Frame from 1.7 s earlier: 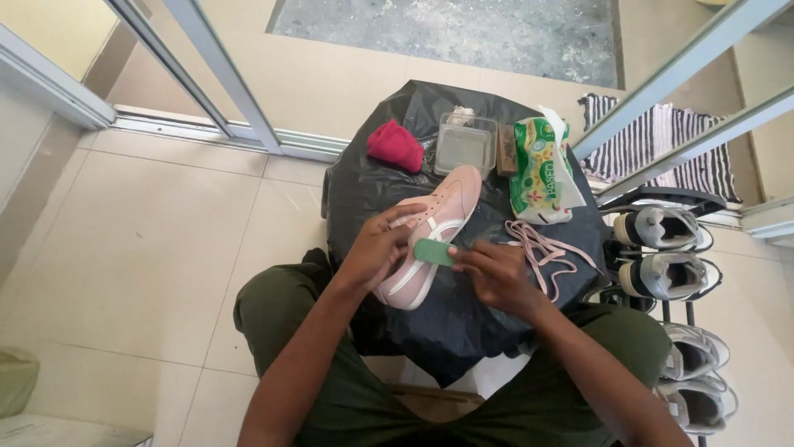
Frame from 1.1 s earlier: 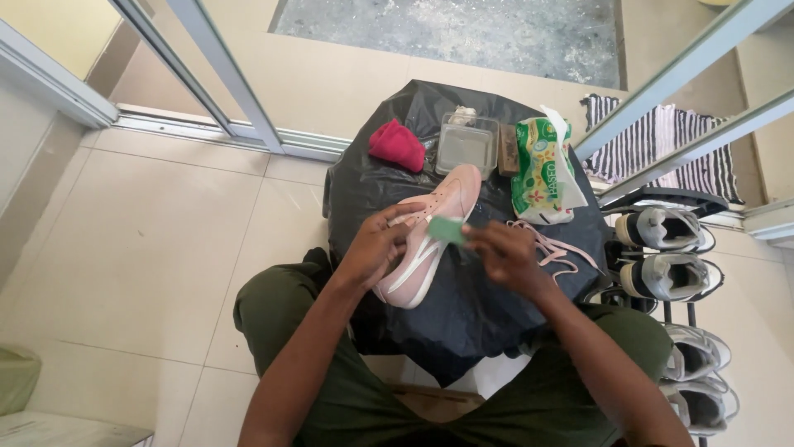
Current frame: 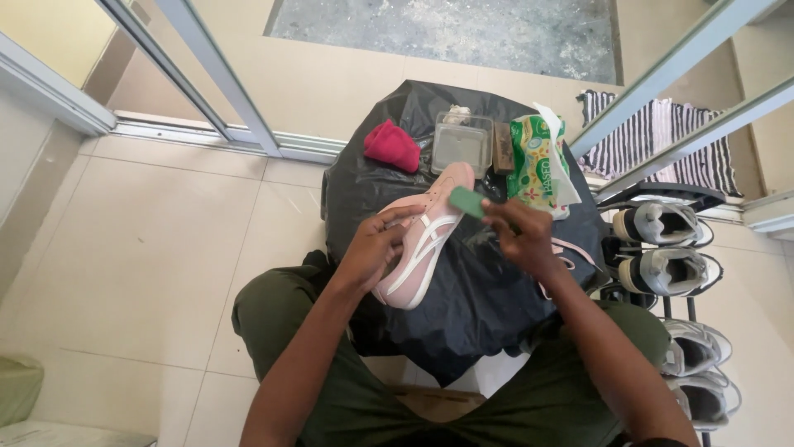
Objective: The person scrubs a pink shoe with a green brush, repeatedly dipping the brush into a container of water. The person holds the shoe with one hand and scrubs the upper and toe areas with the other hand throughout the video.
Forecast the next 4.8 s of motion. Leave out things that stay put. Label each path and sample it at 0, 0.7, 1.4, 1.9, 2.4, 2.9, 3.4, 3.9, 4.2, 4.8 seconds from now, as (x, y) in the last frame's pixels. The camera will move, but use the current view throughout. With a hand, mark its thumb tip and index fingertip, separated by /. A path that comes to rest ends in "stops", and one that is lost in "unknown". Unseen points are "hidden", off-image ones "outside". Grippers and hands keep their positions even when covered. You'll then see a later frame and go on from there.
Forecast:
green scrub brush: (473, 205) (438, 261) (469, 208) (464, 215) (462, 218) (449, 225) (448, 224) (449, 232) (457, 228) (472, 217)
right hand: (485, 216)/(482, 215) (455, 265)/(450, 266) (479, 215)/(478, 213) (474, 226)/(473, 224) (476, 229)/(470, 226) (462, 237)/(460, 235) (458, 232)/(459, 230) (459, 240)/(459, 234) (466, 236)/(468, 233) (477, 228)/(481, 224)

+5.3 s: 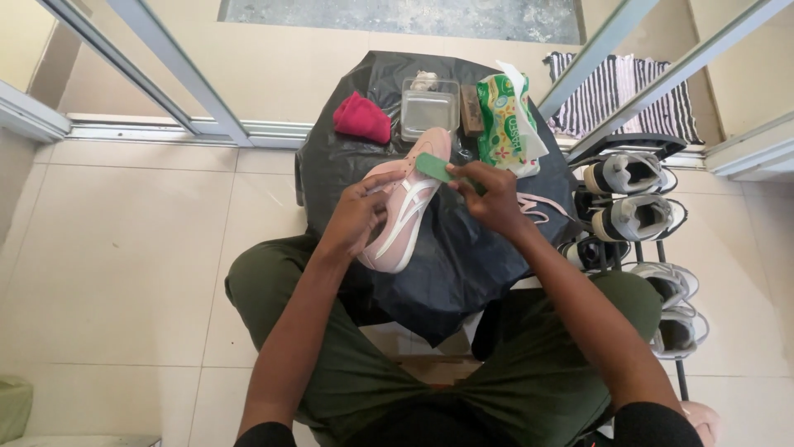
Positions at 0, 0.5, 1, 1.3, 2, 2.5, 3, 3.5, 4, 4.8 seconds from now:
green scrub brush: (440, 170) (438, 175) (433, 172) (431, 174) (429, 187) (442, 169) (450, 162) (451, 162) (439, 162) (445, 167)
left hand: (390, 193)/(401, 176) (390, 193)/(400, 175) (385, 193)/(395, 174) (386, 193)/(397, 174) (391, 192)/(400, 173) (389, 193)/(398, 176) (399, 190)/(407, 175) (402, 186)/(411, 170) (403, 186)/(401, 156) (408, 186)/(403, 151)
right hand: (446, 182)/(449, 174) (444, 186)/(448, 177) (438, 182)/(442, 173) (436, 185)/(441, 176) (438, 196)/(439, 187) (452, 182)/(451, 176) (460, 174)/(459, 169) (459, 176)/(459, 169) (450, 169)/(447, 167) (455, 178)/(453, 170)

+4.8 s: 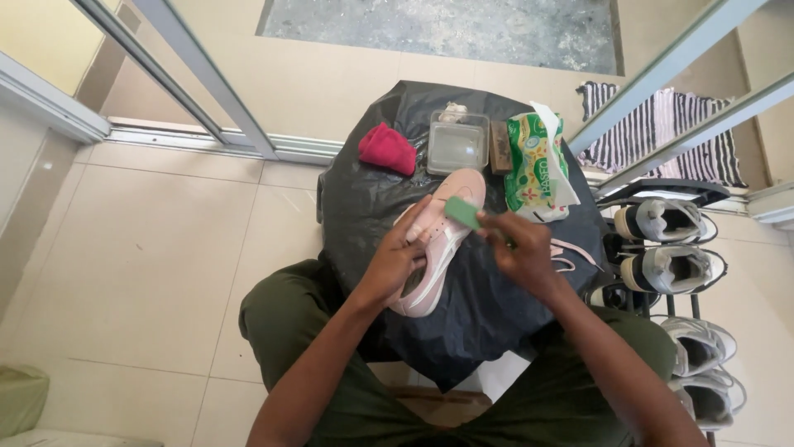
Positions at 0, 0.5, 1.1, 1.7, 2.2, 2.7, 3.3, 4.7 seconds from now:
green scrub brush: (470, 216) (461, 235) (489, 206) (464, 243) (451, 262) (443, 264) (474, 216) (446, 230)
left hand: (429, 232)/(427, 194) (434, 237)/(430, 194) (437, 237)/(439, 195) (425, 232)/(426, 195) (423, 229)/(426, 195) (415, 228)/(418, 197) (409, 227)/(417, 202) (415, 232)/(414, 196)
right hand: (480, 229)/(478, 221) (474, 245)/(471, 240) (497, 220)/(498, 212) (477, 253)/(476, 249) (466, 270)/(465, 268) (465, 268)/(460, 268) (487, 230)/(481, 225) (462, 243)/(456, 240)

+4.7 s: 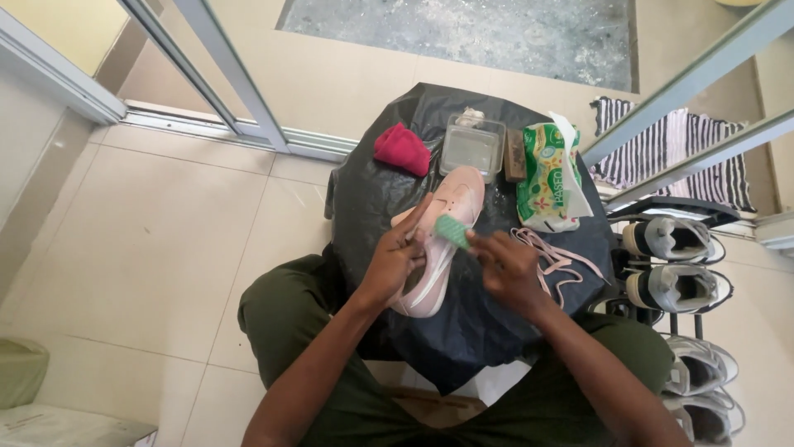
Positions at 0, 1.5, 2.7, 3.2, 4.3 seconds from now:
green scrub brush: (458, 233) (448, 275) (478, 233) (477, 225) (467, 248)
left hand: (427, 234)/(428, 198) (422, 235)/(423, 202) (422, 233)/(434, 216) stops
right hand: (473, 247)/(467, 244) (474, 285)/(458, 284) (484, 246)/(480, 232) (482, 237)/(487, 239) (479, 260)/(473, 255)

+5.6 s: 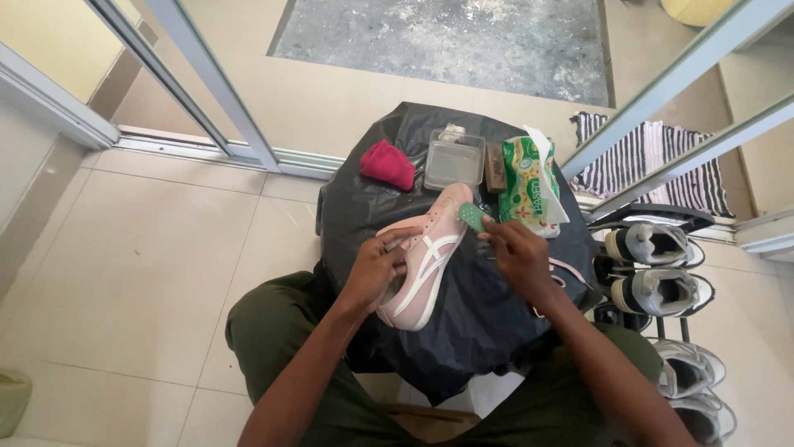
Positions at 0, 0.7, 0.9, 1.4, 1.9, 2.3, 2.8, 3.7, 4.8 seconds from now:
green scrub brush: (478, 221) (470, 234) (452, 262) (469, 152) (457, 154) (480, 158) (445, 255) (451, 241) (446, 263)
right hand: (484, 232)/(480, 229) (484, 244)/(474, 243) (461, 271)/(456, 271) (480, 168)/(476, 161) (465, 167)/(461, 158) (484, 171)/(484, 150) (452, 266)/(453, 260) (464, 248)/(464, 253) (457, 269)/(458, 268)

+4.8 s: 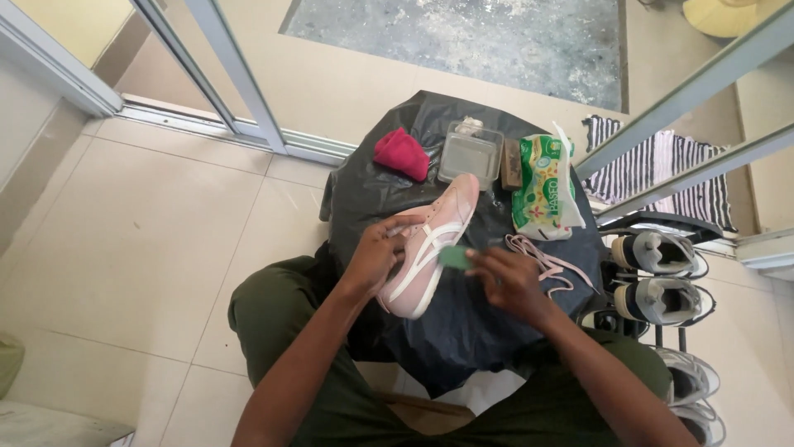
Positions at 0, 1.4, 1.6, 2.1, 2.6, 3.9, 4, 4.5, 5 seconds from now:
pink sneaker with white stripes: (427, 246) (430, 243) (430, 244) (436, 248) (439, 246) (446, 245) (449, 246) (459, 248) (460, 249)
green scrub brush: (460, 258) (476, 226) (439, 275) (463, 223) (480, 204) (474, 148) (475, 151) (479, 145) (473, 151)
left hand: (408, 236)/(421, 220) (410, 237)/(422, 222) (411, 236)/(424, 219) (420, 234)/(435, 218) (424, 236)/(436, 219) (450, 269)/(440, 212) (452, 273)/(440, 210) (477, 297)/(483, 234) (486, 312)/(493, 278)
right hand: (471, 265)/(472, 264) (479, 237)/(479, 227) (450, 279)/(446, 277) (476, 235)/(472, 233) (494, 214)/(487, 213) (485, 163)/(484, 154) (486, 162)/(484, 155) (492, 159)/(487, 151) (487, 164)/(482, 156)

